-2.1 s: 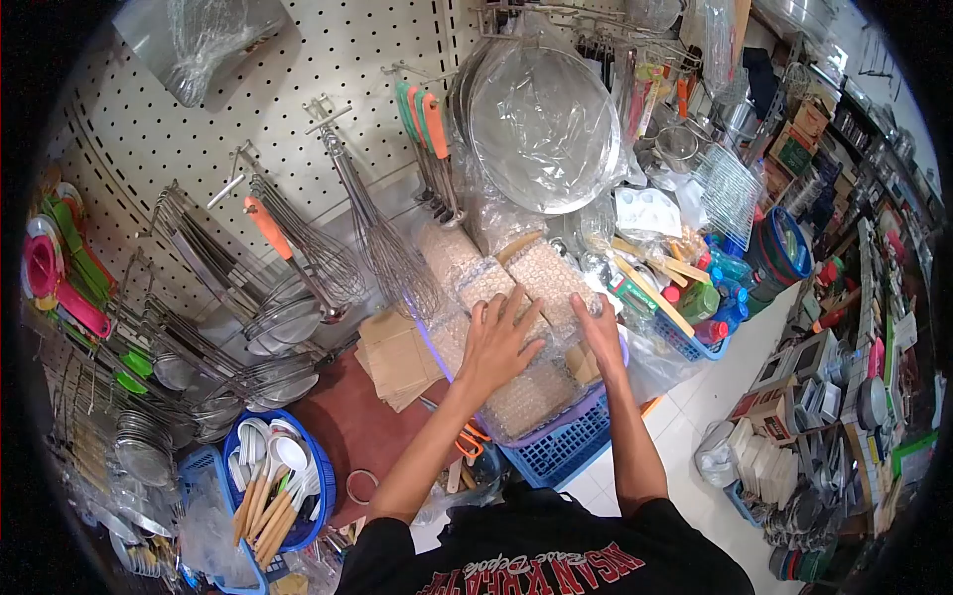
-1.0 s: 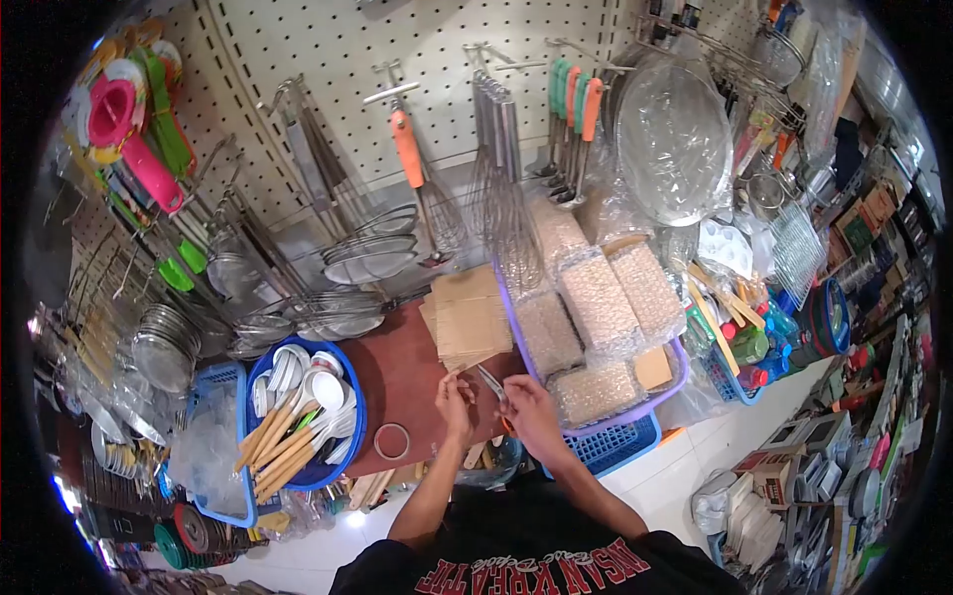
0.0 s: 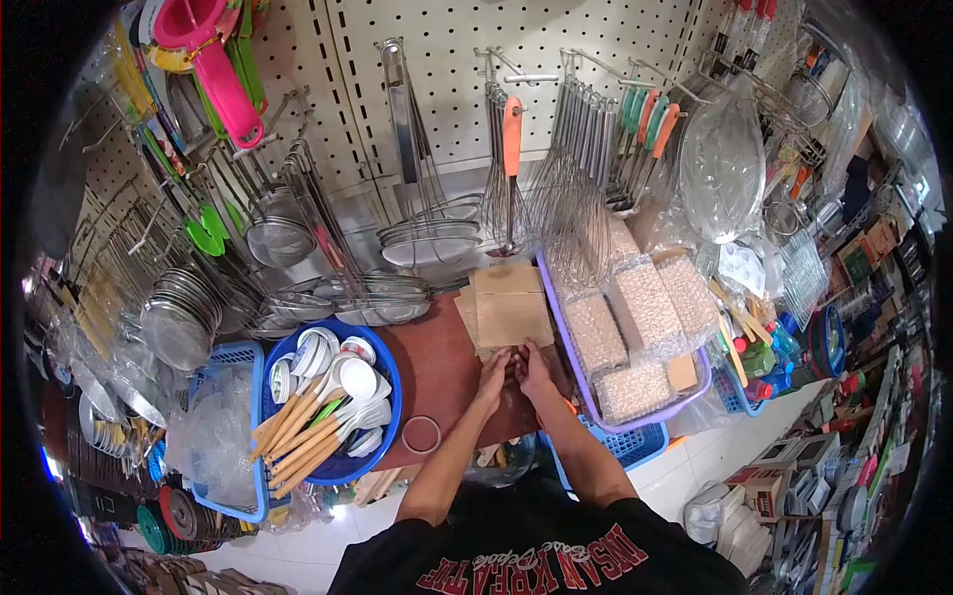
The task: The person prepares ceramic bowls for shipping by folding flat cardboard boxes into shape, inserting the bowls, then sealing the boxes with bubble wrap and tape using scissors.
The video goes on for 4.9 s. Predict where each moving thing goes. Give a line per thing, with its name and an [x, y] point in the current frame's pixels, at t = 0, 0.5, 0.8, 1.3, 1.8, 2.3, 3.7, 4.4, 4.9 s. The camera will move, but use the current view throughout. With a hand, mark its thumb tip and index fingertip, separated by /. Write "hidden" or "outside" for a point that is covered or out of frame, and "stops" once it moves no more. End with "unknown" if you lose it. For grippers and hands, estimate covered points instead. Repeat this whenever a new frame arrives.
small brown cardboard box: [511, 308] [487, 346] [489, 385] [488, 416] [480, 413] [483, 415] [479, 417] stops
left hand: [504, 351]/[511, 347] [482, 386]/[487, 385] [464, 421]/[462, 410] [455, 437]/[444, 419] [454, 442]/[439, 411] [455, 445]/[442, 415] [464, 450]/[442, 417] [459, 444]/[436, 411] [459, 443]/[447, 408]
right hand: [525, 338]/[521, 341] [503, 397]/[506, 388] [516, 407]/[552, 382] [508, 418]/[536, 393] [506, 422]/[521, 390] [508, 417]/[521, 388] [511, 414]/[514, 390] [515, 406]/[513, 389] [507, 410]/[508, 387]

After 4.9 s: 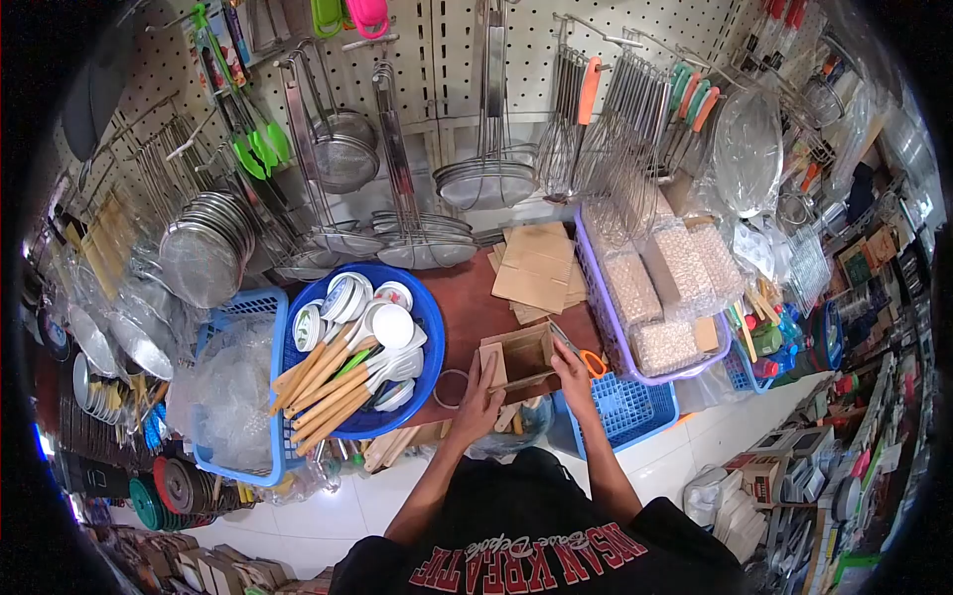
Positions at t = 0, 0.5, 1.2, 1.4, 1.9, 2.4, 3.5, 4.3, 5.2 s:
roll of clear tape: [451, 388] [451, 388] [451, 388] [451, 388] [451, 388] [454, 389] [494, 392] [488, 396] [484, 400]
left hand: [502, 391]/[493, 353] [499, 386]/[493, 350] [499, 372]/[484, 345] [503, 370]/[490, 348] [483, 376]/[472, 353] [470, 403]/[465, 396] [513, 426]/[508, 419] [511, 426]/[506, 419] [503, 420]/[498, 411]
right hand: [552, 357]/[551, 336] [551, 368]/[541, 353] [545, 363]/[548, 342] [544, 361]/[547, 341] [544, 355]/[547, 337] [538, 349]/[544, 330] [517, 421]/[506, 403] [517, 417]/[516, 399] [510, 408]/[508, 394]

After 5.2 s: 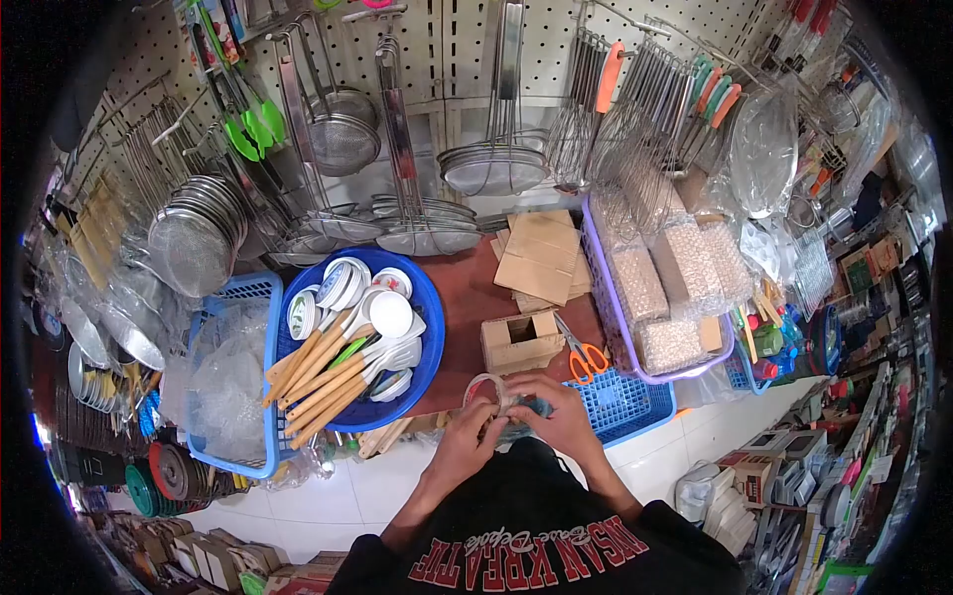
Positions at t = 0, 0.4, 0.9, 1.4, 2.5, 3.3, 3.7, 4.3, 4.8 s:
roll of clear tape: [485, 399] [489, 408] [488, 416] [488, 419] [475, 413] [483, 421] [484, 418] [488, 405] [493, 406]
orange-handled scissors: [579, 351] [579, 351] [579, 351] [579, 351] [578, 349] [568, 372] [584, 386] [577, 426] [581, 419]
left hand: [504, 419]/[500, 410] [504, 429]/[500, 424] [504, 424]/[496, 387] [503, 421]/[495, 393] [485, 407]/[488, 405] [481, 408]/[485, 407] [474, 402]/[483, 401] [478, 389]/[489, 387] [497, 392]/[501, 392]
right hand: [513, 407]/[511, 393] [522, 398]/[524, 394] [514, 409]/[514, 408] [510, 414]/[508, 414] [572, 370]/[578, 358] [566, 385]/[575, 369] [574, 407]/[587, 375] [586, 441]/[585, 407] [592, 431]/[586, 399]

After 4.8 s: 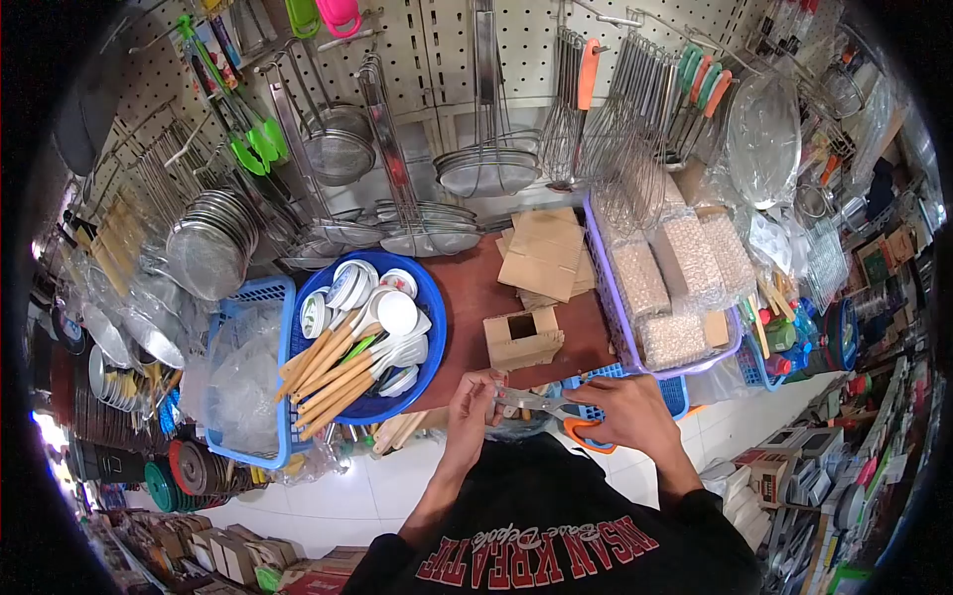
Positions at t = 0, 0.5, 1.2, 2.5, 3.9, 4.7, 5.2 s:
roll of clear tape: [485, 399] [495, 396] [465, 381] [462, 370] stops
orange-handled scissors: [564, 412] [583, 409] [591, 355] [597, 340] [616, 364] stops
left hand: [490, 386]/[493, 386] [511, 383]/[513, 381] [507, 402]/[479, 362] [537, 393]/[495, 366] [526, 356]/[507, 321] [524, 351]/[520, 336] [523, 352]/[520, 336]
right hand: [581, 425]/[575, 394] [587, 418]/[582, 391] [586, 371]/[591, 347] [582, 361]/[583, 347] [564, 348]/[563, 347] [534, 333]/[533, 328] [533, 334]/[530, 331]

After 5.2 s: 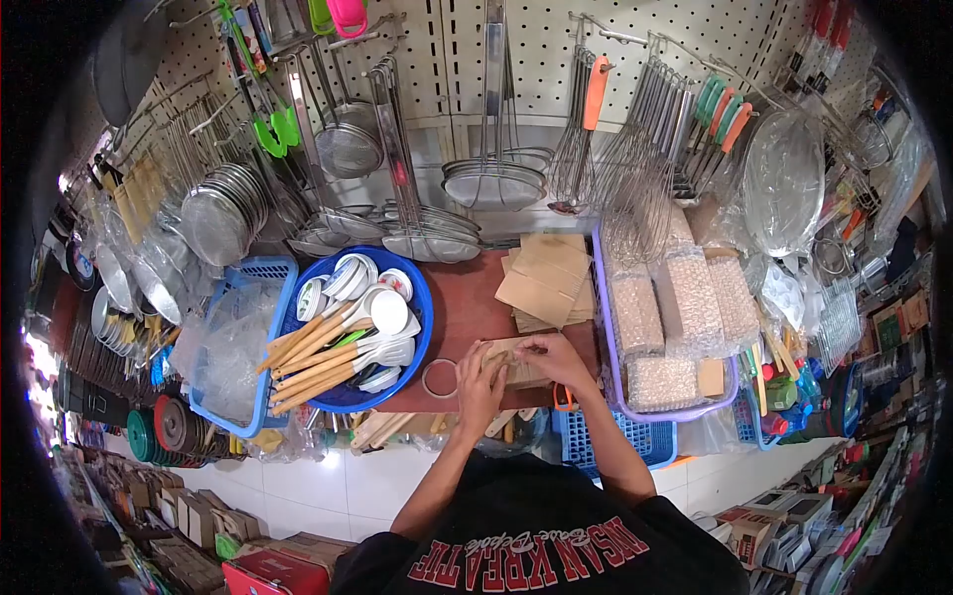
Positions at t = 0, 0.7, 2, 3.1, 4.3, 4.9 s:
left hand: [504, 370]/[503, 354] [502, 376]/[509, 365] [501, 377]/[512, 367] [511, 382]/[512, 363] [469, 371]/[497, 396] [507, 366]/[509, 347]
right hand: [516, 354]/[515, 351] [516, 357]/[515, 353] [518, 349]/[526, 334] [528, 341]/[526, 333] [535, 399]/[545, 348] [535, 385]/[544, 343]

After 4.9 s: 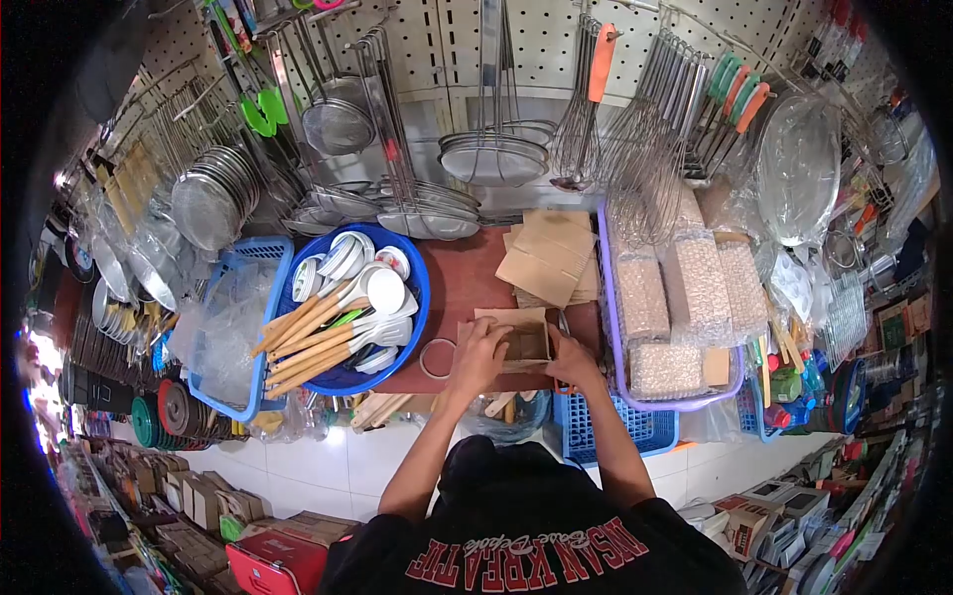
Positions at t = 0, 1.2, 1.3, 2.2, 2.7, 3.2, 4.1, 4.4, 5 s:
stack of small red-flowered bowls: [392, 263] [392, 263] [392, 263] [392, 263] [388, 263] [390, 260] [460, 364] [488, 356] [543, 374]
small blue-patterned bowl: hidden hidden hidden hidden hidden hidden [450, 349] [468, 349] [490, 342]
left hand: [506, 348]/[508, 329] [503, 373]/[494, 320] [503, 372]/[493, 321] [397, 314]/[399, 299] [399, 312]/[393, 284] [404, 321]/[396, 290] [426, 341]/[453, 348] [432, 342]/[480, 333] [454, 329]/[499, 326]
right hand: [535, 368]/[545, 324] [529, 374]/[531, 318] [529, 374]/[532, 318] [421, 308]/[420, 293] [395, 264]/[399, 255] [395, 268]/[398, 258] [481, 355]/[481, 335] [518, 356]/[521, 343] [565, 353]/[565, 337]

